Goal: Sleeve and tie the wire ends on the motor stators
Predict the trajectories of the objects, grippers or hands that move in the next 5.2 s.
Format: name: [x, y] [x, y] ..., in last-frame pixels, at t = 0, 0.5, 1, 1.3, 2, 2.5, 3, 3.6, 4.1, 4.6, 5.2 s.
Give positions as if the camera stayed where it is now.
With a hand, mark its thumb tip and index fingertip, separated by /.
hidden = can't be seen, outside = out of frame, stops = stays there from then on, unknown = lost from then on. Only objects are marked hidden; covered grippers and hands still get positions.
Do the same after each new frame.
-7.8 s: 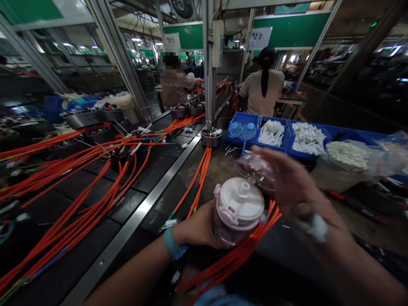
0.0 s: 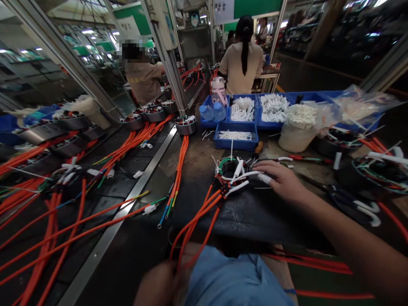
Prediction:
motor stator with orange cables and long white sleeves: [231, 173] [233, 171] [235, 181] [236, 173] [233, 174] [240, 178] stops
left hand: [185, 257]/[187, 256] [238, 195]/[242, 171] [246, 206]/[240, 194] [245, 197]/[239, 187] [219, 195]/[221, 198] [233, 198]/[233, 203] [237, 201]/[235, 205] [238, 206]/[236, 210] [238, 201]/[235, 205] [237, 203]/[236, 202] [235, 201]/[242, 183]
right hand: [261, 176]/[252, 172] [253, 175]/[243, 176] [257, 181]/[247, 185] [255, 176]/[247, 178] [244, 190]/[235, 186] [258, 177]/[254, 178] [260, 180]/[254, 178] [256, 182]/[256, 178] [261, 172]/[260, 175] [262, 173]/[254, 176] [259, 174]/[244, 169]

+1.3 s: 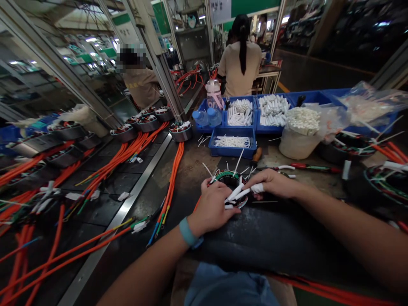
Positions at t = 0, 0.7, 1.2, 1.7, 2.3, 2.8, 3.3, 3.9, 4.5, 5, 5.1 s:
motor stator with orange cables and long white sleeves: [229, 189] [226, 191] [233, 195] [235, 195] [234, 193] [236, 194] [235, 193] [236, 194] [235, 193] [235, 194] [233, 191]
left hand: [241, 216]/[233, 205] [210, 215]/[213, 218] [225, 221]/[226, 224] [229, 225]/[228, 228] [231, 228]/[230, 231] [230, 225]/[228, 227] [230, 225]/[231, 221] [228, 224]/[236, 201] [229, 225]/[240, 202] [241, 226]/[238, 200] [250, 210]/[243, 203]
right hand: [250, 194]/[242, 195] [238, 211]/[228, 205] [253, 195]/[250, 196] [255, 200]/[249, 196] [252, 201]/[252, 195] [257, 188]/[257, 191] [258, 190]/[250, 193] [255, 191]/[238, 185] [254, 195]/[240, 191] [251, 194]/[239, 195] [250, 196]/[243, 197]

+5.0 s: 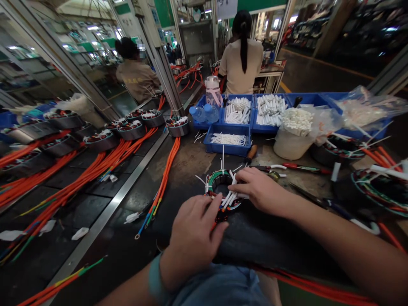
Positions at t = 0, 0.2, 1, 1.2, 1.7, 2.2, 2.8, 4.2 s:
motor stator with orange cables and long white sleeves: [223, 189] [223, 186] [227, 181] [227, 186] [226, 201] [225, 202] [224, 202] [221, 203]
white cable tie: hidden hidden hidden hidden [364, 129] [255, 254] [234, 248] [232, 223]
left hand: [226, 219]/[225, 195] [237, 206]/[230, 198] [228, 198]/[230, 201] [228, 199]/[227, 203] [225, 218]/[231, 209] [225, 217]/[231, 203] [225, 218]/[231, 207] [225, 220]/[234, 213]
right hand: [239, 190]/[228, 190] [238, 191]/[231, 192] [238, 185]/[237, 184] [312, 128]/[307, 122] [317, 127]/[313, 125] outside [243, 260]/[223, 239] [232, 228]/[238, 228]

